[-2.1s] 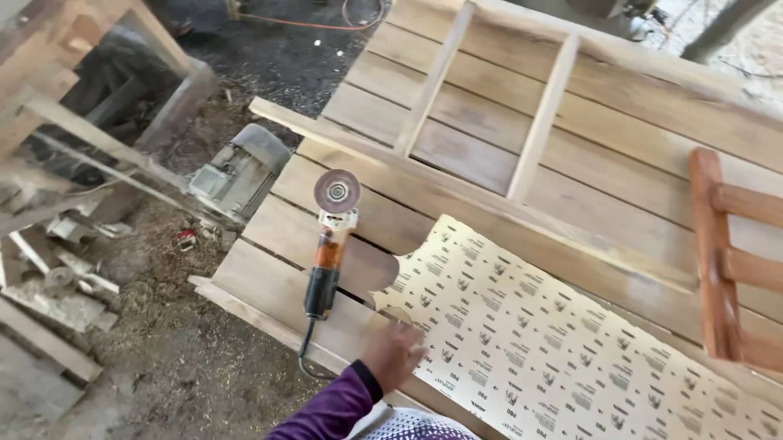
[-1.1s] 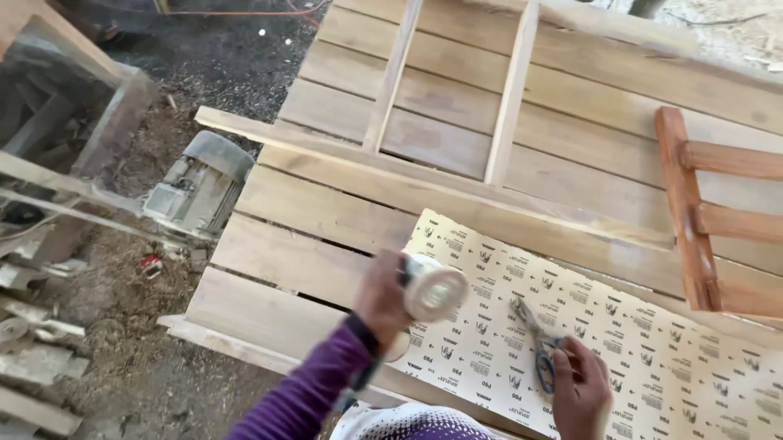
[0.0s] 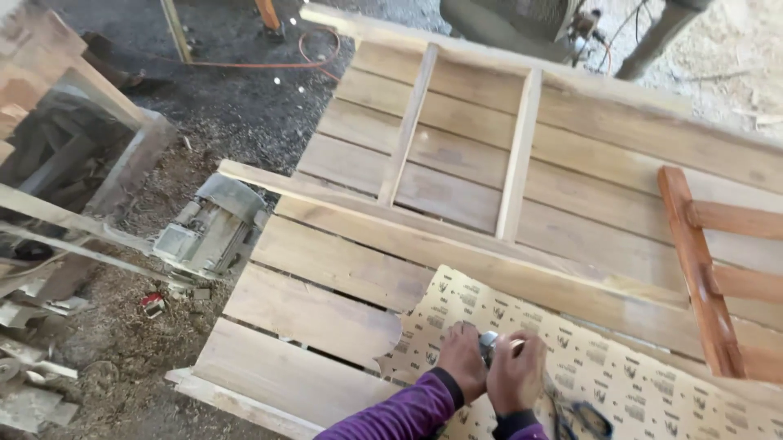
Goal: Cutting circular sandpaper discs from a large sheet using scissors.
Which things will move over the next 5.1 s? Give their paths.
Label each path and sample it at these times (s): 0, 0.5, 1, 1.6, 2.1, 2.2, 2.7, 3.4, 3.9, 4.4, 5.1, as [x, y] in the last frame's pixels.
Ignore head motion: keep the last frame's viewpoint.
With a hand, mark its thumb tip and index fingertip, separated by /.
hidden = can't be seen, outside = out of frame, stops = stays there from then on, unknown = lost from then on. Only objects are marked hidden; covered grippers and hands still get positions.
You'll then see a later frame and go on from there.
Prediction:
orange and black angle grinder: [480, 357] [464, 370] [450, 383] [433, 374] [434, 373] [433, 373] [429, 373] [366, 349] [369, 352] [386, 340] [386, 340]
reddish sanding disc with pale printed back: [514, 348] [505, 339] [497, 337] [487, 327] [486, 326] [486, 327] [494, 340] [498, 399] [500, 403] stops
small metal lock nut: hidden [506, 339] [501, 333] [493, 324] [496, 325] [496, 326] hidden hidden hidden hidden hidden
left hand: [489, 359]/[474, 338] [492, 365]/[467, 327] [484, 359]/[462, 332] [480, 360]/[460, 323] [476, 353]/[458, 315] [476, 353]/[458, 316] [471, 351]/[455, 316] [373, 310]/[363, 296] [377, 328]/[352, 293] [484, 401]/[479, 363] [490, 402]/[497, 378]
right hand: [509, 336]/[517, 338] [494, 363]/[497, 355] [503, 353]/[488, 332] [498, 327]/[499, 298] [498, 326]/[505, 304] [497, 325]/[506, 306] [503, 345]/[522, 343] [502, 409]/[504, 390] [506, 421]/[509, 395] [511, 410]/[523, 397] [511, 410]/[517, 384]

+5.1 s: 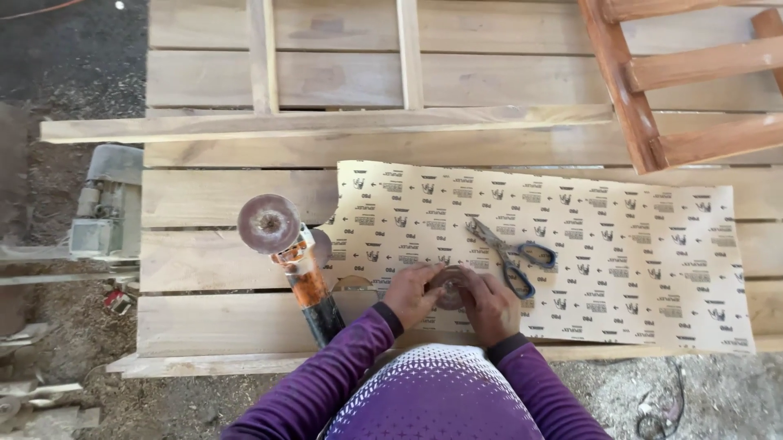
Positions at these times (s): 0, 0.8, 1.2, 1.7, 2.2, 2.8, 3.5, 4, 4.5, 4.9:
large sandpaper sheet: [538, 254] [538, 254] [538, 254] [538, 254] [565, 250] [649, 248] [634, 253] [635, 245] [653, 248] [742, 248]
blue-handled scissors: [509, 253] [509, 253] [509, 253] [509, 253] [509, 253] [509, 253] [509, 253] [594, 264] [585, 280] [590, 288]
reddish sanding disc with pale printed back: [451, 288] [468, 287] [455, 288] [446, 290] [522, 281] [514, 259] [441, 255] [442, 254] [447, 253] [485, 258]
worn brown backing disc: hidden [259, 223] [261, 228] [262, 228] [251, 209] stops
left hand: [441, 288]/[443, 263] [246, 227]/[234, 206] [246, 230]/[222, 209] [281, 233]/[262, 219] [372, 195]/[335, 169] [426, 214]/[410, 194] [440, 263]/[426, 252] [438, 260]/[436, 243] [441, 257]/[448, 240] [473, 265]/[480, 238]
right hand: [461, 289]/[461, 265] [493, 285]/[486, 298] [476, 288]/[476, 301] [467, 289]/[465, 300] [534, 290]/[535, 288] [532, 279]/[534, 277] [445, 324]/[428, 313] [597, 276]/[586, 253] [586, 302]/[587, 276] [580, 309]/[578, 292]

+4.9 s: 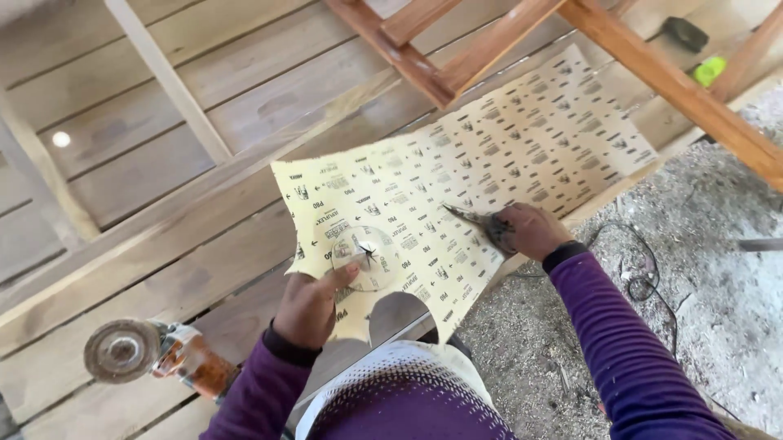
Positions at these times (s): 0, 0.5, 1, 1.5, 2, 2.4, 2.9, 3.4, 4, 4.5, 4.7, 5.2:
large sandpaper sheet: [459, 196] [415, 84] outside outside outside [483, 1] [480, 10] [473, 17] [473, 18] [473, 21] stops
blue-handled scissors: [487, 224] [712, 221] [680, 147] [490, 101] [453, 121] [456, 136] [455, 142] [450, 144] stops
reddish sanding disc with pale printed back: [365, 257] [331, 167] [453, 134] [480, 124] [470, 127] [479, 132] [484, 132] [482, 135] [481, 137] [480, 140] stops
left hand: [353, 271]/[355, 238] [275, 209]/[287, 135] [450, 148]/[449, 133] [484, 141]/[480, 138] [475, 138]/[471, 132] [479, 140]/[480, 136] [473, 136]/[477, 133] [475, 138]/[471, 133] [474, 139]/[473, 136] [474, 139]/[469, 135] stops
right hand: [511, 233]/[505, 218] [692, 244]/[687, 228] [685, 149]/[671, 142] [532, 96]/[535, 72] [501, 97]/[494, 76] [508, 103]/[496, 78] [508, 108]/[494, 83] [506, 110]/[491, 86] [503, 111]/[488, 88] stops

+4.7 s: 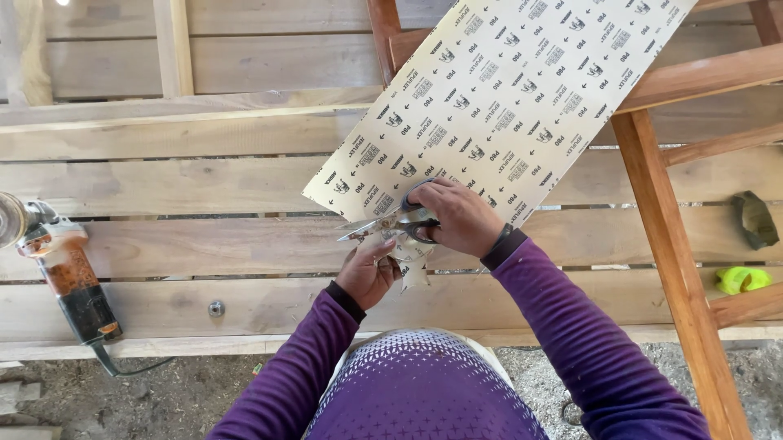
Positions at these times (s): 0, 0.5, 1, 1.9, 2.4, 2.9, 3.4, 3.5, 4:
large sandpaper sheet: [493, 108] [493, 108] [495, 107] [487, 144] [486, 147] stops
blue-handled scissors: [398, 221] [397, 222] [397, 221] [476, 313] [477, 318] [474, 298] stops
reddish sanding disc with pale printed back: [401, 241] [401, 241] [400, 237] [440, 246] [442, 248] [451, 245] stops
left hand: [390, 238]/[398, 228] [389, 239]/[396, 227] [408, 241]/[409, 225] [446, 259]/[443, 245] [446, 259]/[441, 246] [457, 257]/[443, 240] [462, 254]/[450, 238] [462, 252]/[450, 237] [457, 256]/[452, 247]
right hand: [420, 232]/[413, 203] [420, 235]/[411, 204] [420, 234]/[413, 205] [468, 321]/[458, 324] [469, 323]/[455, 329] [467, 302]/[452, 309] [467, 301]/[456, 313] [467, 301]/[457, 313] [474, 300]/[461, 310]

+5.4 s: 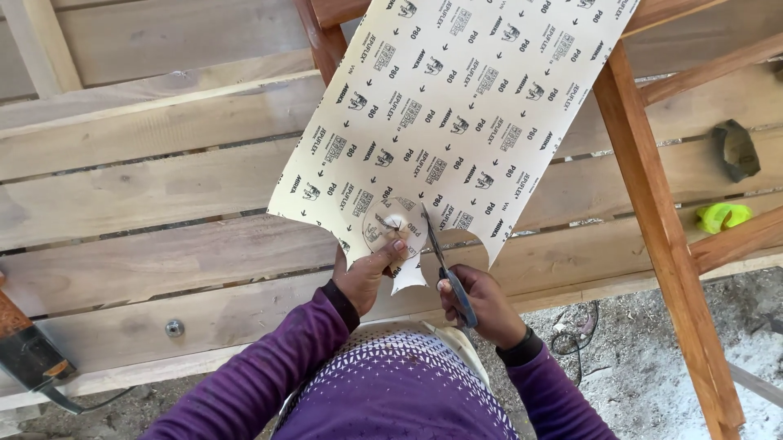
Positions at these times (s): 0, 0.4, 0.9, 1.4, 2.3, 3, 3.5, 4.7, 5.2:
large sandpaper sheet: [450, 116] [452, 117] [464, 122] [463, 125] [463, 117] [472, 119] [471, 118] [460, 113] [450, 110]
blue-handled scissors: [447, 271] [445, 272] [445, 273] [442, 273] [454, 263] [436, 258] [432, 257] [438, 239] [438, 230]
reddish sanding disc with pale printed back: [395, 227] [387, 230] [381, 233] [373, 234] [363, 236] [375, 248] [373, 248] [370, 246] [366, 247]
left hand: [399, 242]/[390, 222] [391, 245]/[386, 222] [383, 246]/[378, 224] [373, 248]/[367, 223] [366, 250]/[363, 226] [377, 261]/[376, 242] [376, 262]/[376, 241] [372, 262]/[370, 231] [367, 262]/[369, 231]
right hand: [443, 282]/[445, 293] [439, 286]/[445, 293] [441, 287]/[452, 298] [445, 292]/[448, 298] [467, 264]/[458, 293] [436, 271]/[433, 274] [432, 274]/[440, 279] [441, 256]/[451, 260] [446, 242]/[455, 249]

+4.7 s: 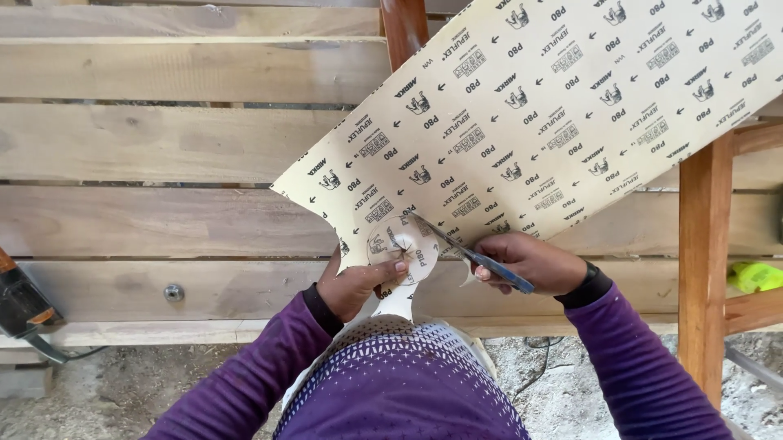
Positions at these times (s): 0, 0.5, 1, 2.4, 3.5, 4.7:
large sandpaper sheet: [532, 128] [525, 124] [523, 119] [492, 129] [455, 137] hidden
blue-handled scissors: [472, 254] [475, 246] [481, 236] [473, 214] [319, 159] outside
reddish sanding disc with pale printed back: [403, 249] [399, 249] [399, 249] [394, 257] [243, 226] hidden
left hand: [404, 267]/[405, 233] [400, 267]/[404, 233] [398, 268]/[402, 235] [389, 275]/[400, 224] [216, 256]/[237, 181] unknown
right hand: [473, 273]/[482, 279] [482, 260]/[489, 269] [487, 254]/[497, 259] [484, 232]/[497, 234] [283, 232]/[293, 213] outside/[110, 428]

